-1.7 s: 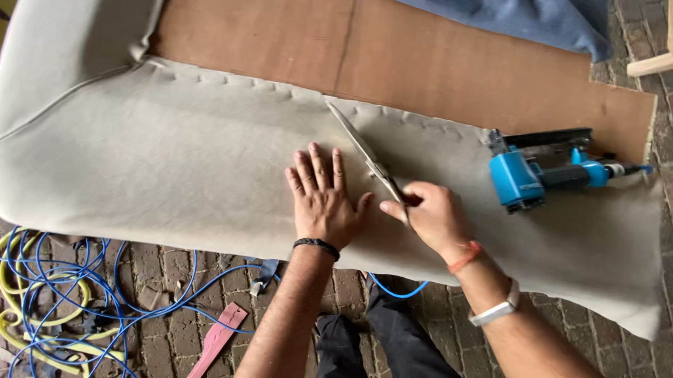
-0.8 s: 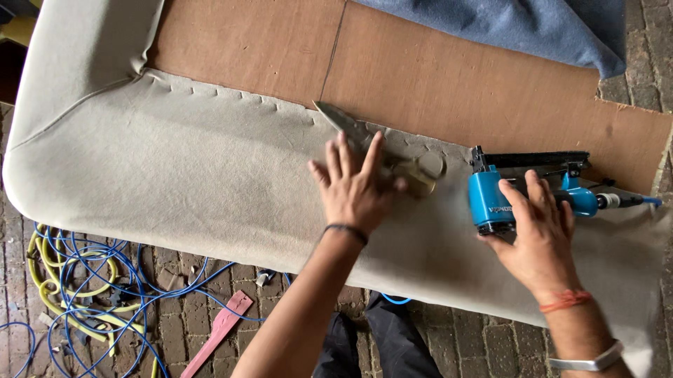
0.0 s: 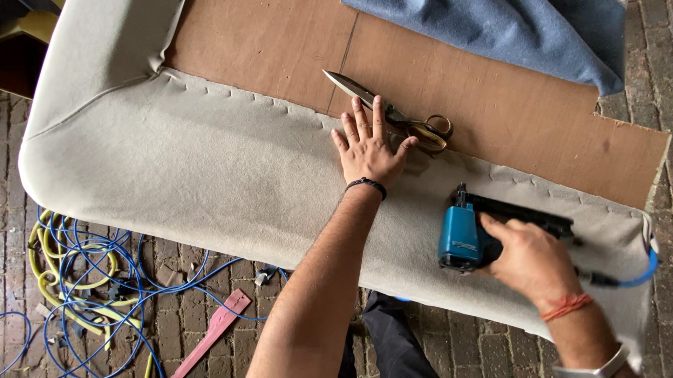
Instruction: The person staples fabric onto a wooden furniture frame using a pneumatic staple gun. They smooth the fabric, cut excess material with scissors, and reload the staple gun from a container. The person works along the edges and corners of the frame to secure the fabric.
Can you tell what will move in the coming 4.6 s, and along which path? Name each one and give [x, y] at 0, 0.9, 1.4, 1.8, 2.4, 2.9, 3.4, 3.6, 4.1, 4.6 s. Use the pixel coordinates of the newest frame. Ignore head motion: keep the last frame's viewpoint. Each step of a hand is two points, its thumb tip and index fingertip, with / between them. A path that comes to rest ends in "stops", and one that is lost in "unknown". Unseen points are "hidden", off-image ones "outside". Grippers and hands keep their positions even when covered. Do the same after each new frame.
brass-handled scissors: [394, 116] [382, 107] stops
blue pneumatic staple gun: [494, 233] [520, 253] [479, 212] [480, 208] [453, 226] [467, 224] [466, 189] [456, 190] [445, 189] [414, 141]
left hand: [415, 139]/[376, 97] [414, 163]/[379, 106] [382, 212]/[373, 166] [380, 209]/[371, 163] [299, 258]/[317, 206] [289, 240]/[310, 203] [295, 210]/[316, 173] [296, 208]/[313, 171] [297, 205]/[304, 174] [287, 227]/[305, 181]
right hand: [475, 271]/[482, 215] [478, 266]/[530, 239] [429, 232]/[490, 195] [427, 232]/[490, 193] [399, 287]/[436, 223] [431, 262]/[447, 224] [404, 250]/[450, 186] [389, 233]/[440, 187] [378, 236]/[428, 188] [347, 186]/[390, 136]

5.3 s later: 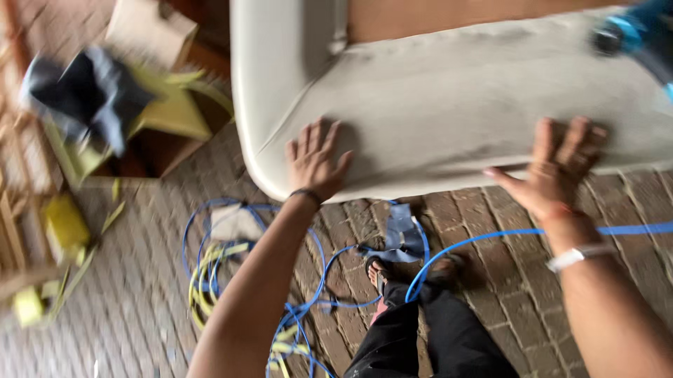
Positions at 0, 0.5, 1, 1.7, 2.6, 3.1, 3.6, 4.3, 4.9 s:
blue pneumatic staple gun: [641, 37] [641, 37] [641, 37] [641, 37] outside [593, 71] [385, 167] [359, 158] [338, 169]
light grey upholstery fabric: [484, 110] [484, 110] [443, 135] [440, 106] [455, 90] [442, 82] [432, 76] [428, 73] [411, 85]
left hand: [349, 157]/[335, 123] [327, 160]/[316, 126] [368, 154]/[382, 119] [374, 163]/[367, 108] [365, 144]/[353, 101] [361, 138]/[349, 97] [349, 125]/[348, 97] [344, 123]/[344, 95] [308, 139]/[316, 114]
right hand: [489, 176]/[546, 116] [464, 193]/[534, 141] [379, 199]/[380, 181] [376, 149]/[366, 151] outside [537, 135]/[596, 126] [401, 185]/[383, 165] [381, 163]/[364, 152] [358, 173]/[340, 165]

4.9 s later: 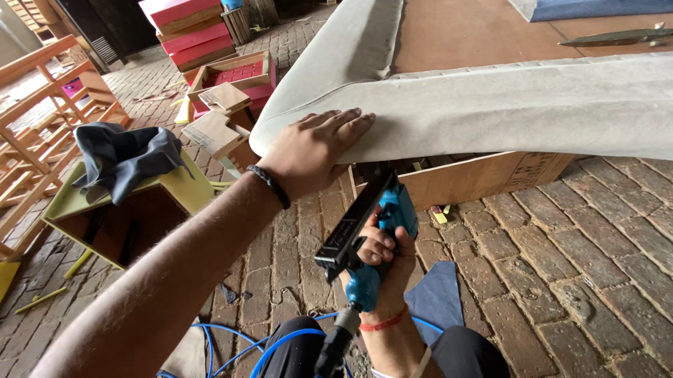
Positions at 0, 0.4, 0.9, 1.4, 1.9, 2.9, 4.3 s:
blue pneumatic staple gun: [373, 231] [351, 233] [346, 225] [637, 248] outside outside [651, 283]
light grey upholstery fabric: [484, 113] [477, 110] [471, 112] [569, 111] [592, 117] [591, 143] [625, 109]
left hand: [349, 162]/[372, 113] [341, 141]/[354, 119] [346, 142]/[360, 116] [396, 147]/[394, 117] [487, 101]/[470, 101] [521, 167]/[553, 113] [485, 140]/[494, 101]
right hand: [402, 232]/[379, 214] [384, 228]/[361, 209] [378, 225]/[358, 209] [597, 258]/[614, 229] [648, 82]/outside [568, 196]/[555, 189] [669, 283]/[615, 248]

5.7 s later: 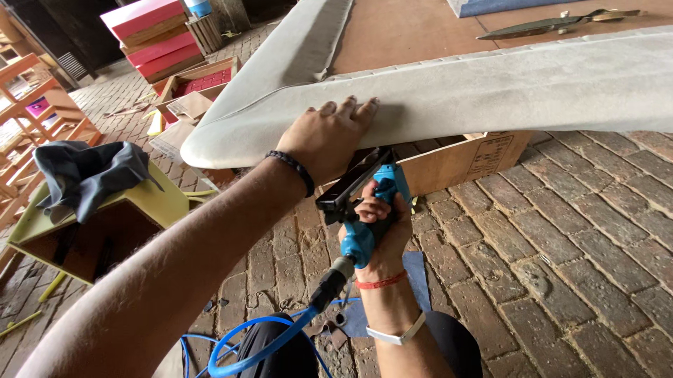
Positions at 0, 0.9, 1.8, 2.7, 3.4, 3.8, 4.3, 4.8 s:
blue pneumatic staple gun: [368, 205] [380, 225] outside outside outside outside outside outside
light grey upholstery fabric: [473, 92] [498, 89] [500, 118] [527, 97] [539, 114] [556, 113] [523, 103] [539, 90]
left hand: [360, 149]/[369, 99] [396, 125]/[399, 100] [531, 142]/[516, 95] [457, 85]/[463, 70] [515, 96]/[523, 71] [558, 138]/[578, 81] [521, 134]/[503, 86] [521, 128]/[505, 81]
right hand: [401, 195]/[375, 183] [421, 220]/[392, 214] outside [570, 117]/[537, 150] [573, 144]/[554, 159] [561, 172]/[554, 174] [534, 138]/[533, 140] [601, 59]/outside

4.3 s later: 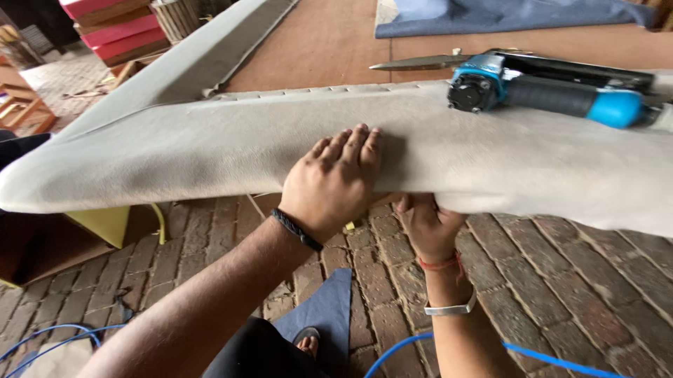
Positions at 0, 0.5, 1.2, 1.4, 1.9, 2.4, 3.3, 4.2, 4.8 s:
blue pneumatic staple gun: [542, 89] [544, 78] [413, 273] [394, 249] [388, 239] [342, 211] [340, 254] [284, 238] [254, 235]
light grey upholstery fabric: [405, 147] [419, 136] [430, 130] [437, 134] [423, 132] [391, 136] [399, 132] [368, 127] [364, 124]
left hand: [389, 185]/[371, 131] [394, 177]/[381, 124] [374, 156]/[378, 120] [370, 157]/[373, 121] [316, 146]/[334, 133] [318, 181]/[336, 126] [326, 181]/[311, 122] [242, 182]/[289, 111] [229, 137]/[251, 132]
right hand: [413, 185]/[410, 189] [475, 110]/[535, 27] [452, 269]/[415, 241] [434, 251]/[407, 223] [418, 223]/[397, 215] [317, 193]/[343, 180] [375, 248]/[353, 224] [312, 224]/[290, 209] [287, 224]/[260, 205]

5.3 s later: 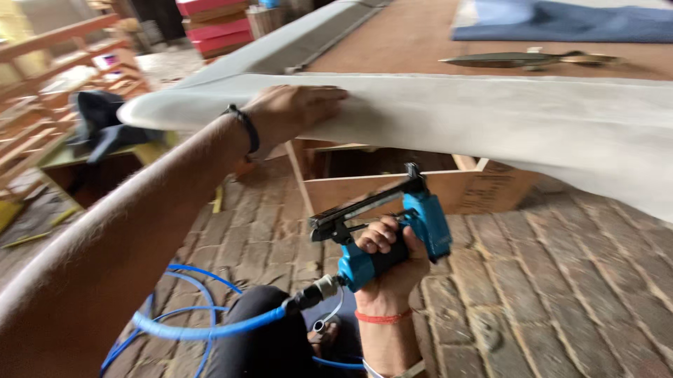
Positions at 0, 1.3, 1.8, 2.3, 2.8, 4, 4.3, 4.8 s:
blue pneumatic staple gun: [384, 229] outside outside stops
light grey upholstery fabric: [452, 116] [560, 140] [541, 163] [555, 147] stops
left hand: [323, 113]/[334, 100] [559, 151]/[582, 125] [585, 201]/[603, 150] [625, 243]/[600, 149] [573, 142]/[565, 123] unknown
right hand: [413, 230]/[396, 226] outside outside outside outside [639, 198]/[661, 167] [659, 181]/outside [655, 249]/outside

